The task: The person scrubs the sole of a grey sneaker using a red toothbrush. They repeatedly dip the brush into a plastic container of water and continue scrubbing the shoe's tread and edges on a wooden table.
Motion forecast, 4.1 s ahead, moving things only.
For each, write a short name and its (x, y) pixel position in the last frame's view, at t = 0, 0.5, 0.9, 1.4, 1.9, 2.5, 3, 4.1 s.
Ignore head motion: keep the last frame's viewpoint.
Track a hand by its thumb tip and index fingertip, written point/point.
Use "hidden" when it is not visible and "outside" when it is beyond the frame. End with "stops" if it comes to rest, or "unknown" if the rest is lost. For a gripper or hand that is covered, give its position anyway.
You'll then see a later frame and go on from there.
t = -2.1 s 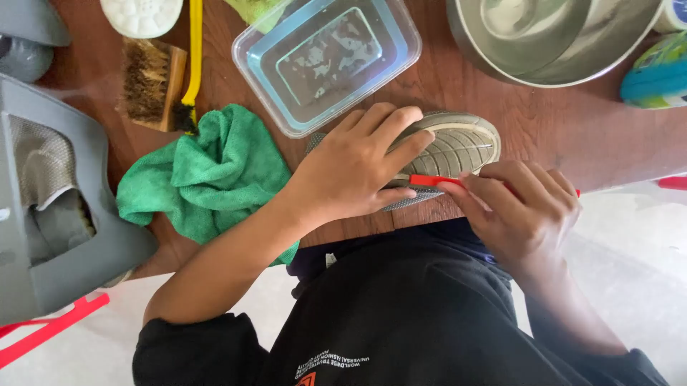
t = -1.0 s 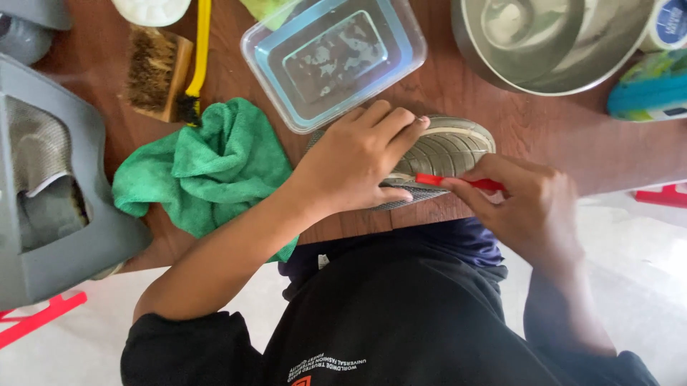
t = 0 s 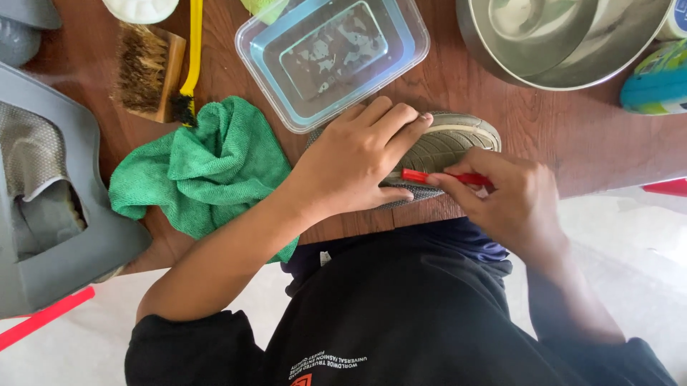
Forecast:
red toothbrush: (479, 180) (530, 179) (520, 193) (515, 189) (487, 203) (497, 208) (486, 201) (517, 195)
right hand: (431, 183)/(456, 181) (493, 173)/(503, 170) (479, 189)/(487, 188) (463, 182)/(489, 191) (437, 191)/(471, 206) (449, 189)/(483, 210) (437, 179)/(469, 203) (457, 197)/(480, 198)

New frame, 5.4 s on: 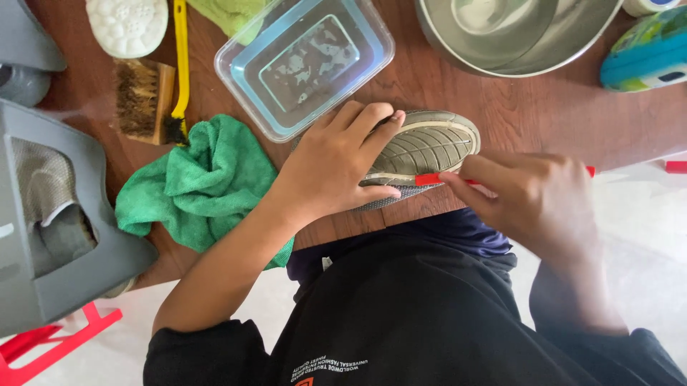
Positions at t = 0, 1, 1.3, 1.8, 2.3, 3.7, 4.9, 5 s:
grey sneaker: (386, 160) (383, 154) (377, 158) (377, 158) (377, 158) (377, 158) (372, 173) (355, 170)
red toothbrush: (505, 176) (576, 144) (496, 105) (345, 35) (336, 51) (367, 43) (486, 61) (487, 69)
left hand: (396, 195)/(398, 117) (408, 182)/(395, 112) (367, 133)/(336, 72) (333, 149)/(268, 6) (323, 122)/(260, 1) (335, 152)/outside (409, 158)/(385, 77) (382, 155)/(331, 74)
right hand: (442, 176)/(476, 195) (521, 158)/(558, 142) (470, 104)/(469, 88) (332, 31)/(328, 45) (326, 50)/(313, 53) (350, 43)/(367, 50) (432, 62)/(506, 68) (445, 71)/(504, 73)

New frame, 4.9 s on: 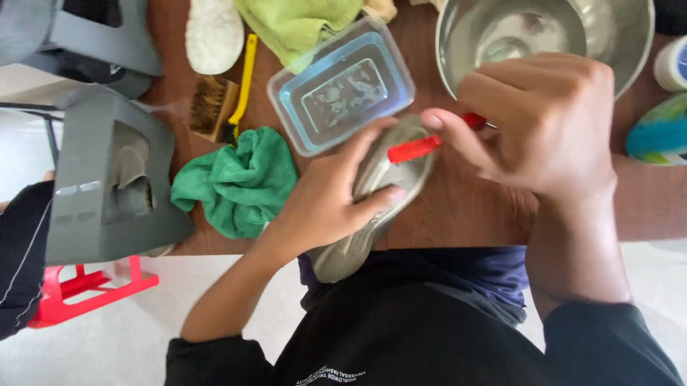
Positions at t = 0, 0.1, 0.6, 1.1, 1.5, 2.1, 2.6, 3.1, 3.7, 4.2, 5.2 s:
grey sneaker: (374, 198) (356, 193) (382, 211) (404, 188) (407, 181) (404, 177) (402, 180) (399, 179) (403, 182) (398, 183) (392, 187)
red toothbrush: (472, 122) (471, 129) (445, 153) (475, 196) (512, 173) (502, 172) (451, 188) (490, 173) (434, 208) (471, 192) (446, 208)
left hand: (402, 191)/(395, 121) (373, 184)/(346, 113) (369, 258)/(321, 249) (375, 253)/(353, 226) (403, 217)/(376, 164) (405, 217)/(374, 159) (401, 216)/(375, 163) (402, 226)/(370, 159) (379, 226)/(361, 166) (377, 225)/(355, 163) (368, 229)/(347, 170)
right hand: (423, 117)/(495, 130) (431, 126)/(492, 133) (405, 150)/(471, 157) (425, 193)/(468, 211) (483, 162)/(487, 190) (465, 163)/(479, 187) (414, 177)/(436, 211) (461, 158)/(471, 191) (408, 196)/(413, 224) (445, 174)/(445, 200) (423, 188)/(421, 217)

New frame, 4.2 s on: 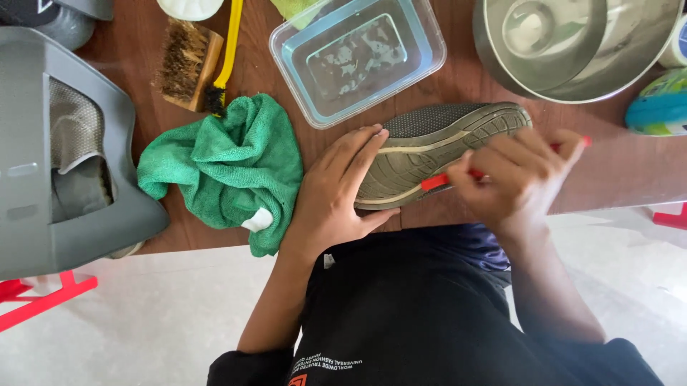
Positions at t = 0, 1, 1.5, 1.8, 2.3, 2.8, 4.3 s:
red toothbrush: (505, 164) (482, 181) (456, 186) (482, 175) (460, 179) (461, 192) (462, 205)
right hand: (477, 145)/(474, 174) (455, 161)/(453, 192) (426, 172)/(428, 201) (454, 160)/(459, 189) (430, 161)/(436, 196) (437, 165)/(447, 199) (435, 198)/(436, 199)

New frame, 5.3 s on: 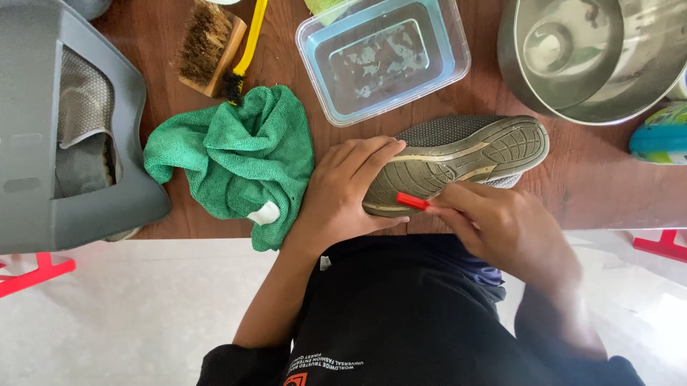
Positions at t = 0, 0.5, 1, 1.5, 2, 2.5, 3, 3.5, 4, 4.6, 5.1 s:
red toothbrush: (472, 217) (482, 212) (509, 172) (519, 169) (508, 178) (514, 180) (486, 192) (524, 169) (488, 177) (471, 184) (505, 160)
left hand: (416, 213)/(403, 144) (411, 214)/(400, 142) (409, 217)/(397, 140) (409, 208)/(398, 142) (408, 209)/(400, 142) (407, 213)/(399, 145) (408, 211)/(400, 144) (410, 214)/(400, 144) (401, 215)/(401, 149) (400, 216)/(401, 147) (406, 212)/(401, 149)
right hand: (437, 210)/(447, 212) (449, 206)/(455, 204) (453, 162)/(479, 185) (479, 147)/(480, 181) (477, 166)/(481, 203) (480, 164)/(487, 202) (443, 174)/(457, 209) (486, 151)/(488, 186) (444, 163)/(454, 191) (427, 173)/(445, 199) (467, 143)/(479, 177)

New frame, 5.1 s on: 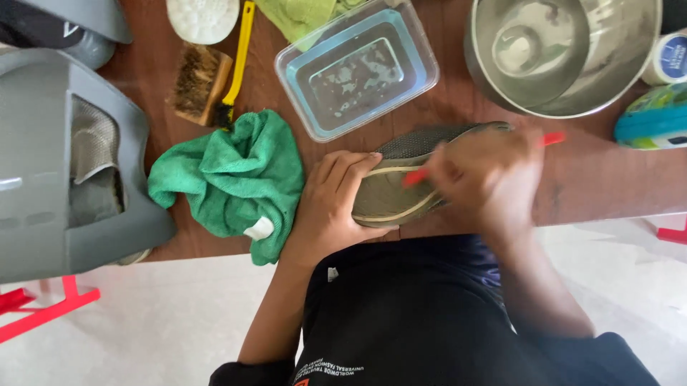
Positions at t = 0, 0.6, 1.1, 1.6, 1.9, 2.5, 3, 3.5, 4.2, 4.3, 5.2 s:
grey sneaker: (427, 174) (428, 174) (429, 172) (427, 172) (429, 172) (428, 173) (424, 174) (424, 175) (427, 177) (429, 181) (400, 155)
red toothbrush: (483, 159) (465, 161) (451, 157) (445, 146) (435, 150) (451, 149) (431, 148) (437, 144) (426, 154) (433, 166) (479, 194)
left hand: (396, 217)/(383, 157) (396, 221)/(381, 157) (397, 224)/(354, 131) (399, 227)/(344, 130) (394, 228)/(344, 129) (397, 227)/(349, 129) (397, 222)/(359, 165) (396, 219)/(358, 164) (397, 223)/(359, 170) (401, 228)/(362, 179) (421, 293)/(335, 260)
right hand: (445, 146)/(460, 177) (427, 147)/(437, 175) (415, 148)/(425, 165) (403, 143)/(417, 161) (394, 146)/(408, 166) (412, 145)/(422, 166) (391, 146)/(411, 170) (398, 137)/(421, 167) (387, 148)/(418, 169) (390, 156)/(424, 181) (433, 217)/(471, 204)

